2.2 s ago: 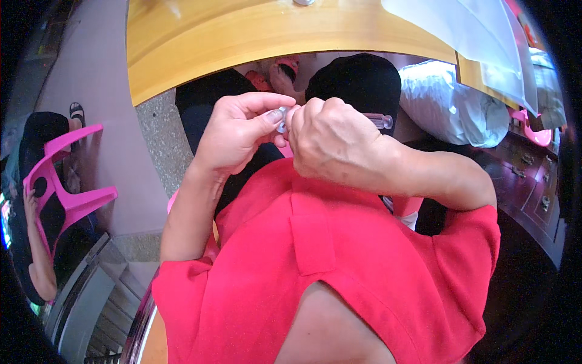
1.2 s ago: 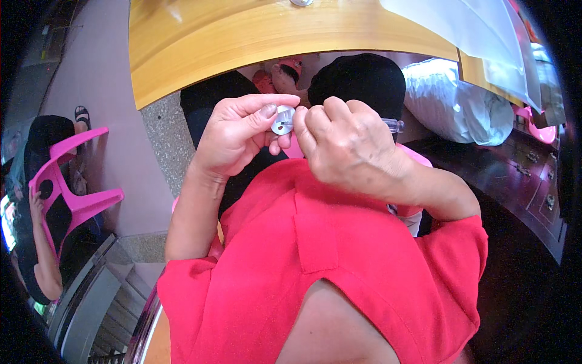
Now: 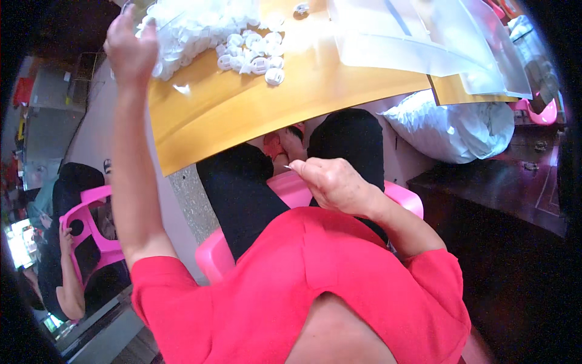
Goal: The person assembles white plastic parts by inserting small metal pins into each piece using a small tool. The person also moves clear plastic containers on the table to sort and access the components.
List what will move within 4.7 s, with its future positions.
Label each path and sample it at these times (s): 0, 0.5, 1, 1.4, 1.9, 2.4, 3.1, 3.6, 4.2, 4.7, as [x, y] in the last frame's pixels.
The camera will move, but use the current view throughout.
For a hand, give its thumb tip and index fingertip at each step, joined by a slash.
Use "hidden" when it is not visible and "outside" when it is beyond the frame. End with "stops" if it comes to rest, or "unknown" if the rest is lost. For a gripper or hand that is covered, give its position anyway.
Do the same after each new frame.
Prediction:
small metal tool with clear handle: [288, 167] [288, 175] [287, 140] [279, 152] [270, 166] [272, 168] [269, 165] [276, 164] [273, 164] [275, 172]
round white plastic part: [275, 76] [276, 81] [266, 149] [266, 161] [257, 164] [261, 166] [264, 167] [264, 164] [267, 166] [269, 174]
left hand: [146, 19]/[137, 6] [268, 89]/[278, 78] [247, 155]/[262, 138] [242, 163]/[257, 145] [244, 174]/[251, 153] [246, 174]/[255, 153] [253, 176]/[257, 155] [251, 172]/[258, 152] [256, 174]/[261, 154] [263, 181]/[265, 161]
right hand: [311, 180]/[297, 167] [309, 184]/[300, 175] [294, 159]/[285, 148] [276, 166]/[273, 170] [288, 181]/[274, 161] [282, 186]/[273, 162] [284, 179]/[270, 164] [304, 176]/[279, 154] [285, 185]/[280, 158] [299, 189]/[289, 164]

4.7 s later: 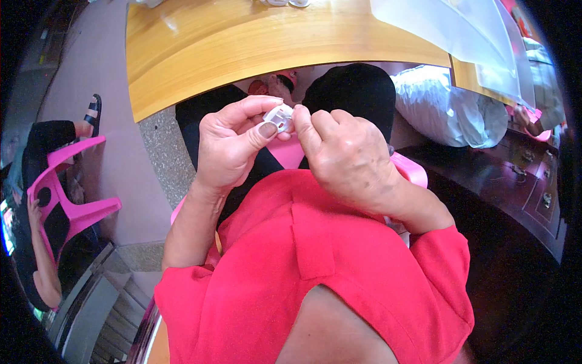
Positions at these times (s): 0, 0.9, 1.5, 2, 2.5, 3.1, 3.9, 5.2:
small metal tool with clear handle: [287, 117] [385, 143] [387, 143] [384, 148] [387, 141] [286, 107] [285, 114] [300, 113]
round white plastic part: [278, 119] [279, 113] [282, 113] [278, 111] [279, 114] [275, 103] [276, 109] [285, 111]
left hand: [274, 126]/[278, 100] [269, 117]/[277, 97] [274, 122]/[280, 98] [271, 120]/[275, 95] [269, 121]/[276, 98] [274, 116]/[270, 90] [277, 122]/[274, 97] [279, 121]/[281, 96]
right hand: [315, 141]/[307, 109] [312, 132]/[310, 101] [317, 136]/[307, 104] [313, 133]/[307, 101] [313, 132]/[307, 99] [312, 130]/[299, 105] [301, 137]/[303, 123] [329, 141]/[318, 122]

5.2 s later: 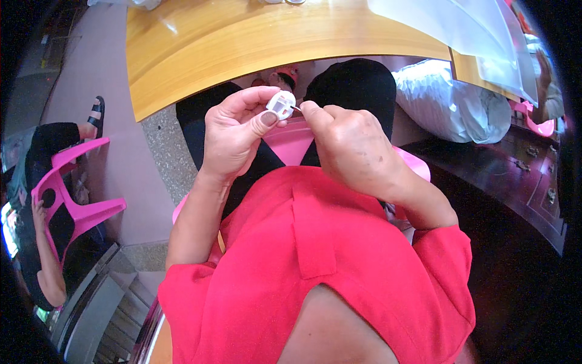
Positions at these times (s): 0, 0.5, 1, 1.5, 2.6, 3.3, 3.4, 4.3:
small metal tool with clear handle: [296, 108] [289, 114] [285, 118] [378, 143] [307, 109] [324, 94] [322, 98] [259, 179]
round white plastic part: [281, 106] [281, 107] [282, 113] [285, 118] hidden hidden hidden hidden
round white plastic part: hidden hidden hidden hidden outside [313, 107] [311, 114] [256, 189]
left hand: [275, 116]/[277, 91] [272, 111]/[278, 93] [277, 115]/[282, 100] [282, 115]/[286, 108] outside [303, 118]/[316, 102] [305, 125]/[308, 103] [253, 204]/[249, 167]
right hand: [326, 135]/[315, 116] [319, 137]/[311, 121] [317, 141]/[309, 123] [302, 141]/[306, 128] [331, 130]/[325, 117] [322, 105]/[306, 103] [319, 109]/[306, 109] [279, 190]/[262, 174]

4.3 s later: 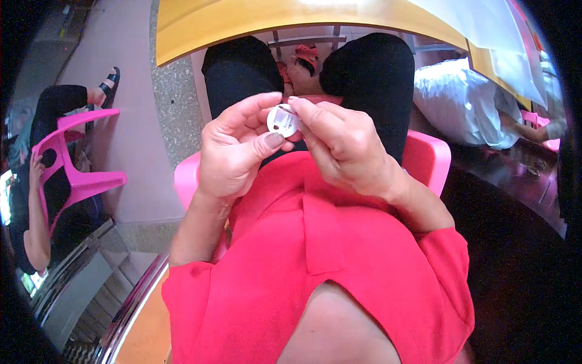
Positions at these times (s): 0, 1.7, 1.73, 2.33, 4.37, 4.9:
small metal tool with clear handle: [288, 110] [246, 162] [246, 161] [249, 164] [247, 163] [245, 161]
round white plastic part: [283, 120] [236, 175] [236, 174] [234, 170] stops
left hand: [278, 136]/[278, 97] [231, 190]/[228, 161] [230, 188]/[227, 159] [235, 184]/[227, 157] [229, 175]/[227, 149] [229, 178]/[225, 153]
right hand: [307, 128]/[294, 102] [284, 173]/[248, 157] [284, 173]/[248, 157] [280, 174]/[252, 156] [282, 177]/[258, 152] [274, 182]/[262, 164]

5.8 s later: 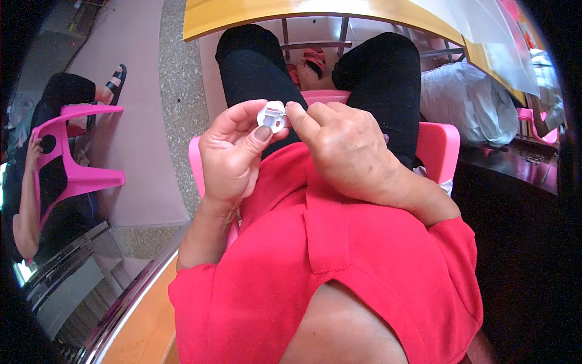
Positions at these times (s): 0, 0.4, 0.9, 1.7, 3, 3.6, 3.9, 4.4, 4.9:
small metal tool with clear handle: [282, 114] [388, 129] [386, 131] [380, 144] [283, 125] [280, 121] stops
round white plastic part: [272, 117] [273, 131] [273, 123] [274, 123] [272, 125] [268, 119] [267, 119] stops
left hand: [265, 127]/[263, 102] [267, 140]/[267, 115] [266, 134]/[265, 104] [267, 128]/[269, 101] [278, 136]/[273, 109] [273, 131]/[268, 103] [272, 133]/[266, 103] [271, 132]/[265, 102] [266, 131]/[259, 101]
right hand: [312, 135]/[296, 105] [306, 141]/[306, 126] [303, 138]/[311, 129] [308, 141]/[299, 116] [307, 145]/[300, 130] [306, 141]/[294, 126] [303, 141]/[288, 121] [302, 140]/[285, 116] [297, 144]/[293, 132]

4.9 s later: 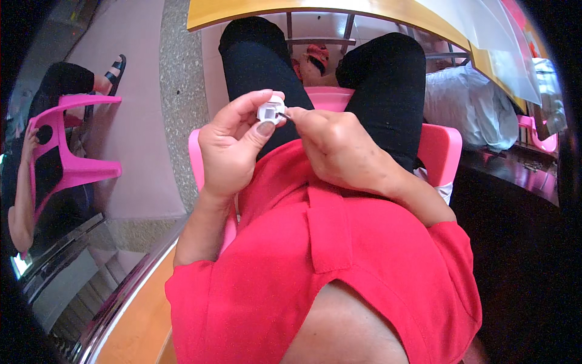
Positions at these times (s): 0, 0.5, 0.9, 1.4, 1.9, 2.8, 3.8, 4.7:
small metal tool with clear handle: [284, 116] [287, 118] [282, 113] [290, 116] [298, 119] [386, 135] [380, 124] [287, 130]
round white plastic part: [271, 112] [274, 112] [272, 112] [272, 112] [272, 110] [279, 121] [277, 126] [282, 129]
left hand: [274, 124]/[269, 93] [278, 127]/[272, 95] [277, 126]/[271, 96] [274, 123]/[272, 100] [262, 119]/[265, 94] [268, 120]/[280, 102] [270, 120]/[282, 108] [269, 120]/[288, 112]
right hand: [305, 139]/[302, 127] [305, 133]/[295, 122] [302, 138]/[295, 121] [297, 131]/[297, 118] [322, 139]/[313, 126] [303, 144]/[306, 134] [302, 141]/[304, 129] [314, 139]/[309, 131]

